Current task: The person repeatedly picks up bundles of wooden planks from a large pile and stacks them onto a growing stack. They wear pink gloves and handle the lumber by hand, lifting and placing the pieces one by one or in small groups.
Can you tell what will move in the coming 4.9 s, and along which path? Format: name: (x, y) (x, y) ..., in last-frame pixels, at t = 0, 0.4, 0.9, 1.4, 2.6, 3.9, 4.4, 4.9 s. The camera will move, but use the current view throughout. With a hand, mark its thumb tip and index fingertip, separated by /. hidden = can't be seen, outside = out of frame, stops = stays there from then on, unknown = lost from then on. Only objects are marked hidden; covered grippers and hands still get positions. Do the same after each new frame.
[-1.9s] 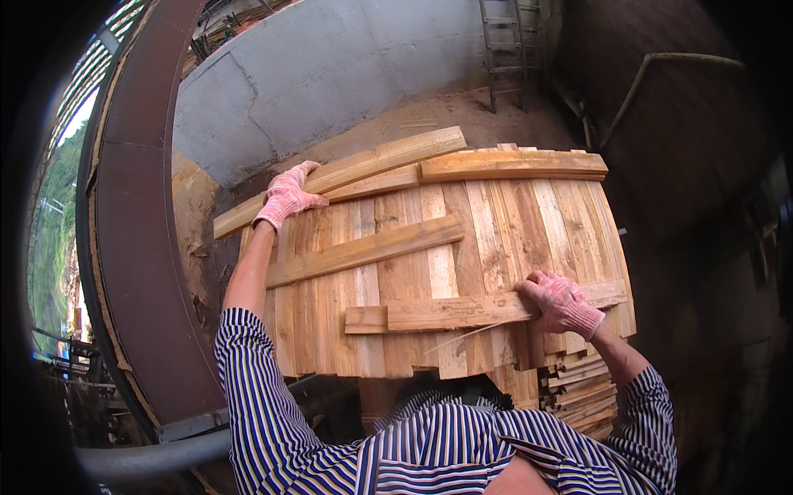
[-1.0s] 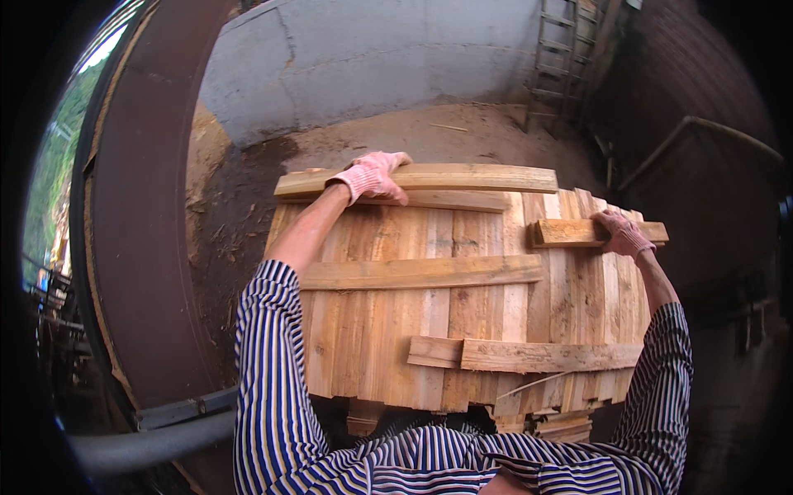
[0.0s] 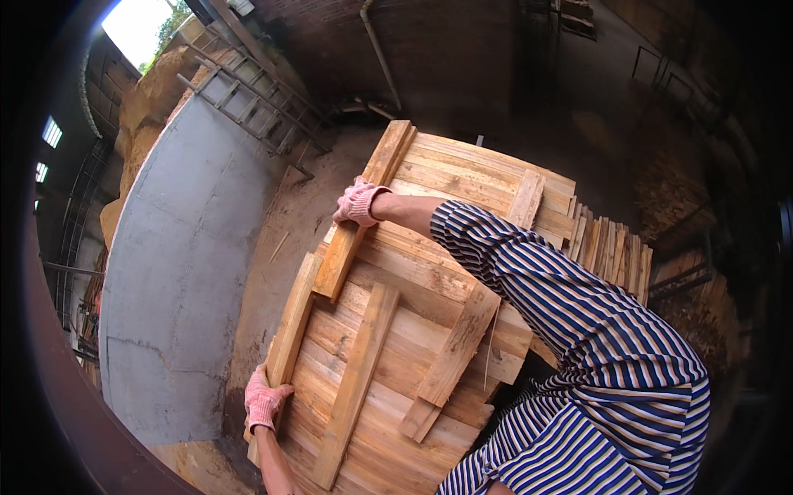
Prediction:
flat tan wooden plank: (356, 384) (355, 378) (351, 401) (391, 443) (394, 435) hidden hidden hidden
wide rough wooden plank: (483, 297) (483, 297) (483, 296) (509, 279) (508, 276) (491, 266) stops
left hand: (291, 389)/(267, 365) (363, 413)/(331, 389) (359, 427)/(329, 409) (416, 458)/(370, 444) (423, 426)/(381, 419) (569, 297)/(561, 303) (557, 271)/(550, 275) (562, 257)/(551, 253)
right hand: (360, 218)/(343, 222) (486, 308)/(431, 286) (504, 300)/(461, 293) (517, 273)/(486, 281) (519, 275)/(493, 277) (589, 272)/(593, 260) (587, 291)/(595, 290) (578, 294)/(585, 293)

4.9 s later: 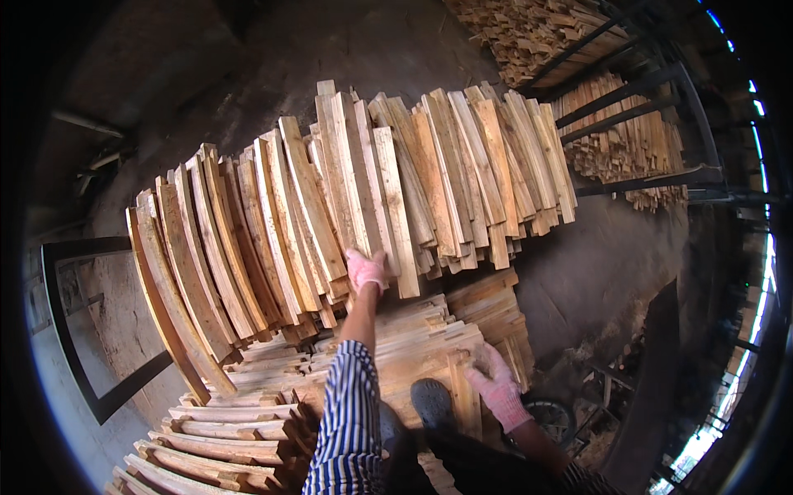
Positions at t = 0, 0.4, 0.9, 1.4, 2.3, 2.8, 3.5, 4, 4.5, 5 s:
rough brown wooden plank: (353, 179) (434, 286) hidden hidden hidden hidden hidden hidden hidden hidden
left hand: (383, 254)/(355, 256) (476, 389)/(449, 377) unknown
right hand: (465, 372)/(480, 342) (452, 319)/(478, 295) unknown

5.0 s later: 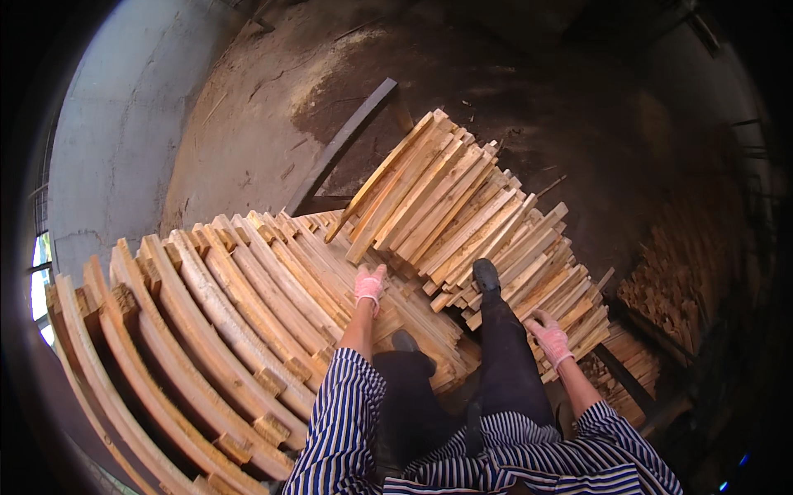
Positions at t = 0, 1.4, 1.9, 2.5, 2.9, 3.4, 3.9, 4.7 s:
bundle of wooden planks: hidden (424, 198) (439, 202) (468, 229) (485, 247) (471, 255) (403, 210) (139, 441)
left hand: (385, 264)/(366, 265) (360, 224)/(346, 232) (421, 230)/(407, 226) (466, 256)/(454, 250) (494, 269)/(480, 266) (464, 254)/(466, 256) (497, 342)/(407, 322) unknown
right hand: (526, 321)/(532, 313) (435, 214)/(448, 222) (456, 217)/(450, 224) (484, 241)/(474, 247) (507, 244)/(501, 259) (475, 230)/(470, 244) (497, 290)/(447, 226) unknown

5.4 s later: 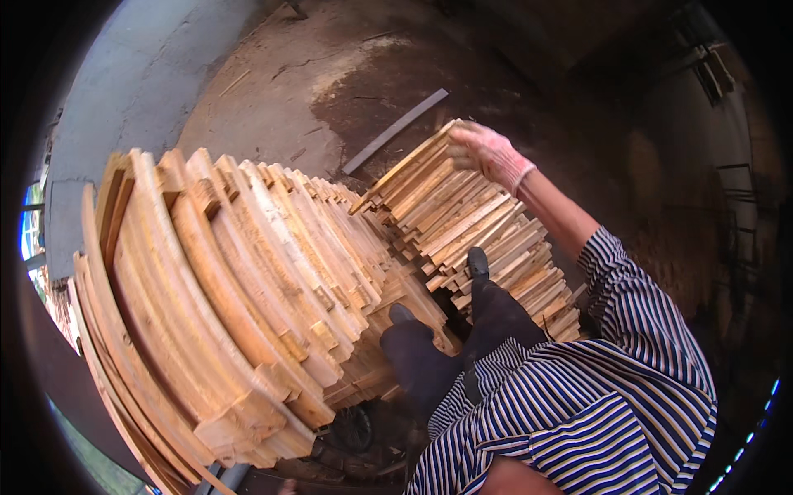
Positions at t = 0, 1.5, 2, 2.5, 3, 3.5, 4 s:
bundle of mixed wooden planks: hidden (476, 202) (473, 209) (490, 237) (469, 233) (484, 204) (300, 186)
left hand: (285, 475)/(282, 478) (456, 236)/(439, 228) (464, 220)/(464, 228) (494, 255)/(483, 256) (474, 240)/(471, 242) (506, 271)/(458, 251) (480, 329)/(317, 292)
right hand: (453, 139)/(451, 135) (482, 218)/(474, 220) (484, 220)/(473, 227) (502, 248)/(512, 244) (478, 223)/(475, 231) (513, 251)/(516, 220) (491, 207)/(399, 125)

